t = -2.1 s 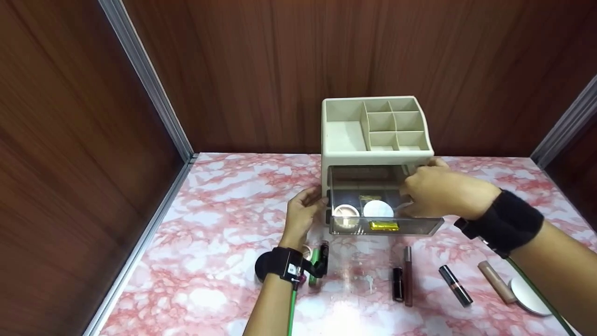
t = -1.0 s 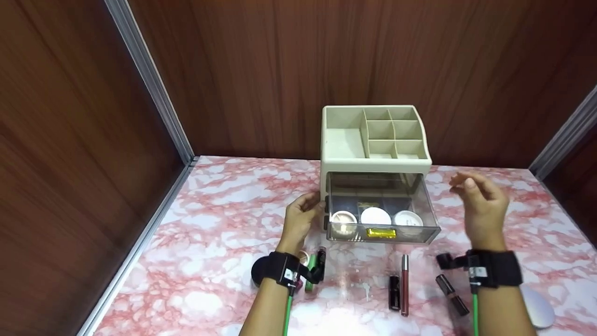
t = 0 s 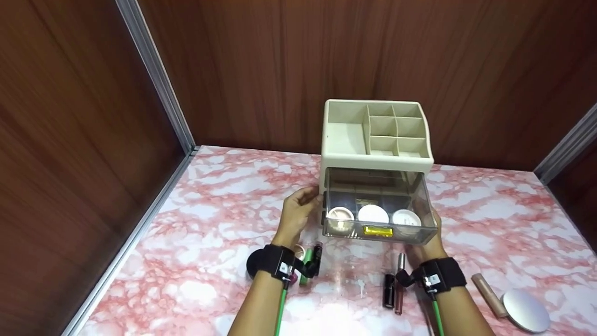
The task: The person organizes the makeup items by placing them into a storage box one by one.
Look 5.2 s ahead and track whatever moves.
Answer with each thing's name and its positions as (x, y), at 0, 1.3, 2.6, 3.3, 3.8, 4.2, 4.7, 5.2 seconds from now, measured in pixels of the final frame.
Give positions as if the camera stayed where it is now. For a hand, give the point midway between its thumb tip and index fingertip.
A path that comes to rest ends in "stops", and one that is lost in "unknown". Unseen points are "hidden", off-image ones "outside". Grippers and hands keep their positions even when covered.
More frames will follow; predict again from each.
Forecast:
small round beige concealer pot: (299, 252) (299, 252) (292, 216) (326, 176) (351, 181) (355, 190) (351, 197) hidden
left hand: (325, 190) (305, 227) (304, 212) (336, 171) (360, 182) (357, 190) stops
right hand: (414, 190) (413, 206) (409, 210) (410, 215) (407, 212) stops

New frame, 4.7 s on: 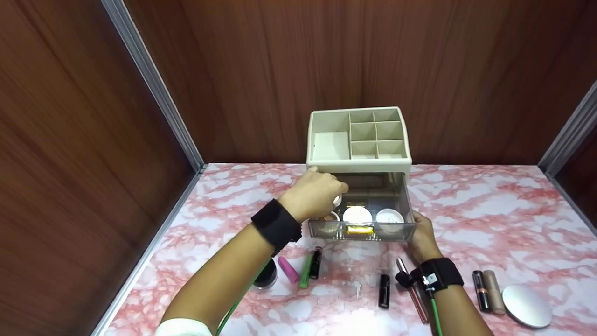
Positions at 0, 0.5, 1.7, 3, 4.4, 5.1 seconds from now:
small round beige concealer pot: (336, 200) hidden (321, 190) stops
clear drawer with gold handle: (361, 208) (361, 208) (361, 208) (360, 209) (361, 200) (359, 191)
left hand: (338, 198) (340, 196) (328, 179) (315, 242) (320, 224) (321, 206)
right hand: (400, 213) (400, 211) (417, 195) (414, 244) (410, 223) (407, 201)

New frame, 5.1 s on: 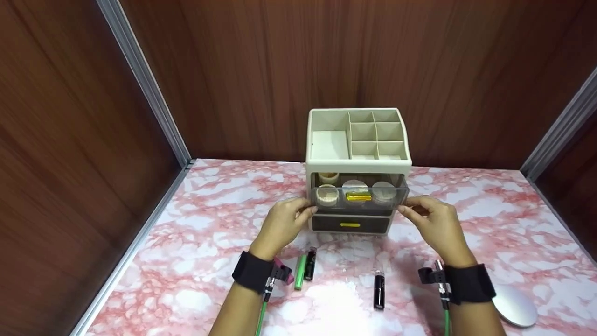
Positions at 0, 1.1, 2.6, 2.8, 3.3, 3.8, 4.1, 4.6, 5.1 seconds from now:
clear drawer with gold handle: (353, 211) (353, 211) (353, 205) (353, 205) (353, 212) (354, 222) (354, 226) stops
left hand: (319, 206) (317, 193) stops
right hand: (404, 202) (404, 185) (361, 203) (360, 203) (360, 214) (363, 238) (362, 249) (363, 254) (363, 254)

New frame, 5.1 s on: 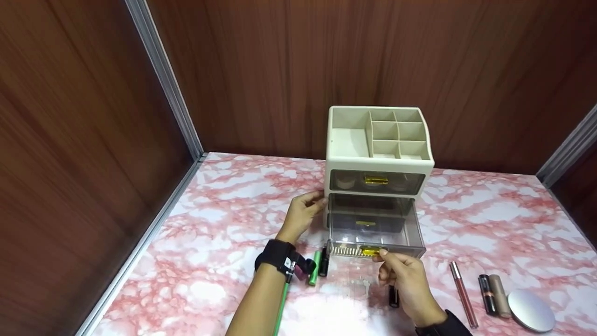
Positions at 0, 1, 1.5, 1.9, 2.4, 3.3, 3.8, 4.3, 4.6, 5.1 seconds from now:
round silver compact: (531, 310) (531, 310) (531, 310) hidden hidden (531, 308) (526, 306) (527, 302) (533, 274) (488, 240)
right hand: (381, 253) (408, 283) (472, 273) (493, 277) (495, 291) (523, 301) (520, 299) (524, 294) (528, 267) (483, 234)

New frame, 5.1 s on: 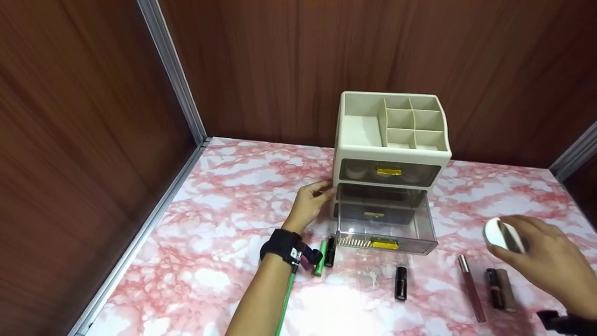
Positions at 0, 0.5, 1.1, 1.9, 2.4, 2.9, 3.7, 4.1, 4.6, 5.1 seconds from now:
round silver compact: (504, 236) (460, 215) (390, 210) (359, 212) (355, 218) (354, 222) stops
right hand: (498, 229) (455, 210) (387, 206) (356, 207) (353, 213) (353, 214) (366, 200) (404, 192) (466, 176) (456, 187)

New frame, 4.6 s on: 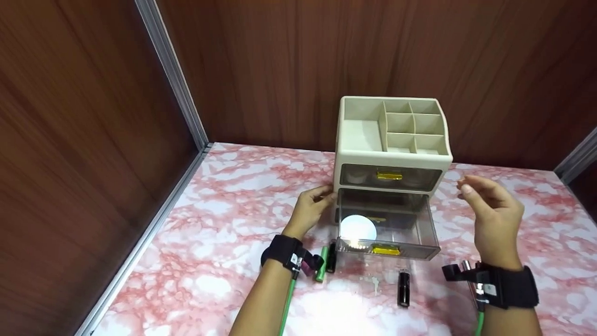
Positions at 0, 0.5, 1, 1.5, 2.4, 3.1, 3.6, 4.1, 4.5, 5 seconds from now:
round black-lidded jar: (265, 258) (265, 258) (265, 258) (265, 258) (265, 258) (277, 263) (277, 262) (276, 261) (277, 248) (313, 216)
left hand: (341, 188) (341, 188) (341, 189) (341, 189) (333, 195) (304, 242) (295, 258) (293, 257) (298, 244) (336, 214)
right hand: (468, 181) (458, 191) (437, 204) (429, 207) stops

